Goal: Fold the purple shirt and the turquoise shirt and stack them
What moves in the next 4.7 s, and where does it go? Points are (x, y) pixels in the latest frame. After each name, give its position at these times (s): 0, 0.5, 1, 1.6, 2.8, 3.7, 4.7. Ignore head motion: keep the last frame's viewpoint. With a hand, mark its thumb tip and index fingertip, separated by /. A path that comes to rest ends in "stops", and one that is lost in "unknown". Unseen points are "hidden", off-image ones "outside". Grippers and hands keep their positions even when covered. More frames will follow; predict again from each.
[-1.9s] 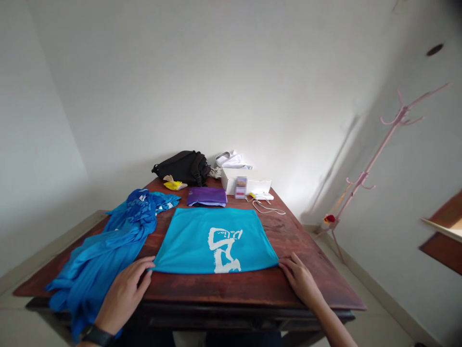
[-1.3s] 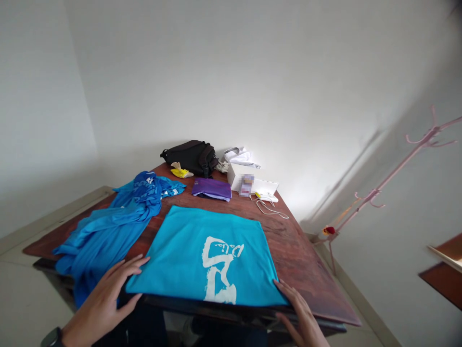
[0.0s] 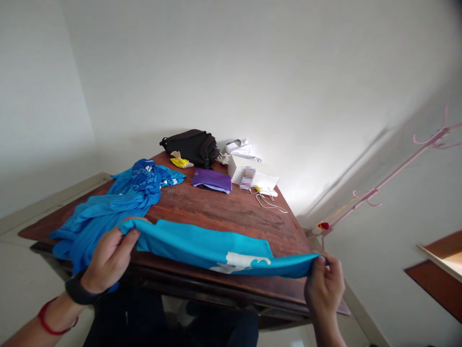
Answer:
left hand: (139, 229)/(148, 226) (183, 192)/(175, 200) (186, 194)/(181, 197) (187, 194)/(186, 189) (187, 197)/(187, 196) (189, 199)/(189, 193) (190, 200)/(189, 194)
right hand: (320, 258)/(315, 257) (275, 205)/(273, 208) (262, 209)/(263, 208) (262, 209)/(264, 206) (260, 210)/(259, 209) stops

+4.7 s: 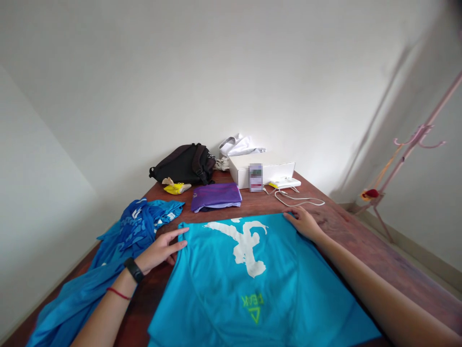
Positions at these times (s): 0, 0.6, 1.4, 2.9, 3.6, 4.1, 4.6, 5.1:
turquoise shirt with white print: (253, 284) (255, 275) (255, 275) (252, 286) (260, 280) (283, 279) (295, 277) (294, 278)
left hand: (188, 242)/(189, 228) (206, 232)/(204, 222) (194, 239)/(209, 231) (200, 234)/(209, 231) (210, 218)/(215, 220) (264, 205)/(263, 204) (292, 209)/(295, 209) (289, 211)/(293, 211)
right hand: (285, 213)/(283, 213) (270, 229)/(265, 231) outside outside outside (327, 318)/(325, 331) (379, 305)/(379, 324) (362, 305)/(356, 309)

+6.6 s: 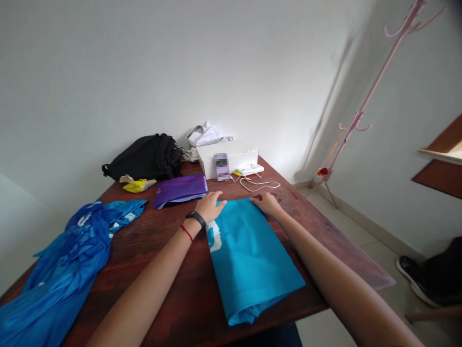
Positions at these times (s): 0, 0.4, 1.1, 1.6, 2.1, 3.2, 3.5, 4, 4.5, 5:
left hand: (227, 203)/(225, 194) (218, 202)/(218, 199) (212, 210)/(213, 205) (218, 212)/(215, 204) (241, 222)/(238, 208) (215, 204)/(213, 202) (214, 206)/(211, 206) (229, 208)/(228, 203) (242, 224)/(238, 207) (241, 228)/(238, 208)
right hand: (252, 200)/(253, 200) (252, 200)/(253, 202) (250, 199)/(249, 199) (248, 199)/(243, 195) (246, 201)/(241, 197) (250, 196)/(251, 198) (248, 198)/(250, 201) (240, 201)/(237, 200) (237, 212)/(233, 202) (238, 213)/(233, 202)

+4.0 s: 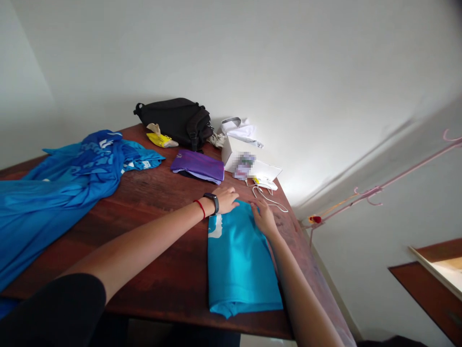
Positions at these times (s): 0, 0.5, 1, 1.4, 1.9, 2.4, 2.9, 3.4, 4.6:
left hand: (238, 205)/(237, 199) (243, 225)/(243, 208) (242, 228)/(244, 209) (251, 239)/(246, 214) (245, 338)/(261, 290) (270, 275)/(271, 242) outside/(278, 303) (282, 339)/(287, 291) (251, 230)/(250, 220)
right hand: (252, 204)/(247, 201) (242, 212)/(240, 201) stops

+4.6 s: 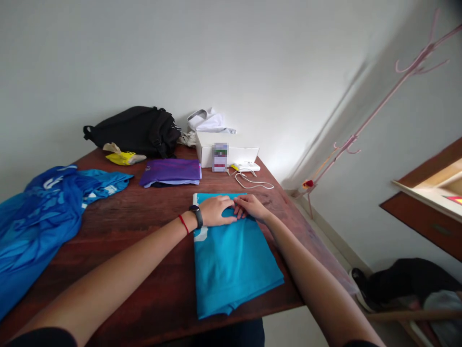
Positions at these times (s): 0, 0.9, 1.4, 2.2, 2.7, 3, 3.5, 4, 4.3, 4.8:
turquoise shirt with white print: (233, 255) (233, 255) (233, 255) (214, 237) (216, 235) stops
left hand: (237, 221)/(235, 211) (215, 331)/(235, 275) (218, 306)/(228, 281) (197, 280)/(198, 265) (181, 267)/(206, 246) (186, 269)/(211, 253) (190, 267)/(208, 252) stops
right hand: (233, 199)/(234, 208) (225, 212)/(222, 199) (225, 210)/(222, 198) (220, 194)/(217, 192) (220, 200)/(219, 196) stops

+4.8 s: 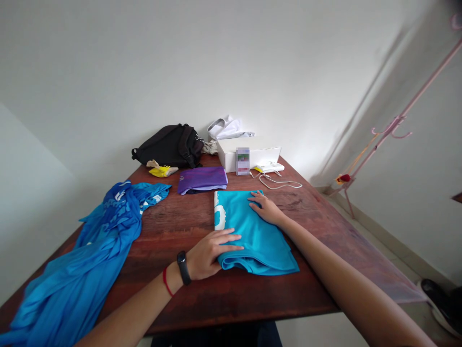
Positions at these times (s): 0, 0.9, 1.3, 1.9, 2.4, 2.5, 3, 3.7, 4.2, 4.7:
turquoise shirt with white print: (253, 233) (223, 232) (219, 240) (227, 228) (230, 228) (229, 228) (229, 226) (220, 226) stops
left hand: (231, 262)/(245, 251) (223, 249)/(231, 242) (215, 251)/(207, 259) (219, 206)/(222, 214) (217, 207)/(215, 206) (216, 207)/(215, 204) (215, 206)/(214, 204) (243, 221)/(244, 210) (239, 219)/(235, 205) (234, 218)/(232, 204)
right hand: (250, 205)/(246, 199) (263, 265)/(254, 243) (282, 266)/(272, 252) (260, 209)/(261, 216) (258, 208)/(262, 216) (258, 206)/(263, 215) (258, 207)/(265, 213) (252, 210)/(246, 207) (241, 221)/(239, 207) (235, 221)/(231, 212)

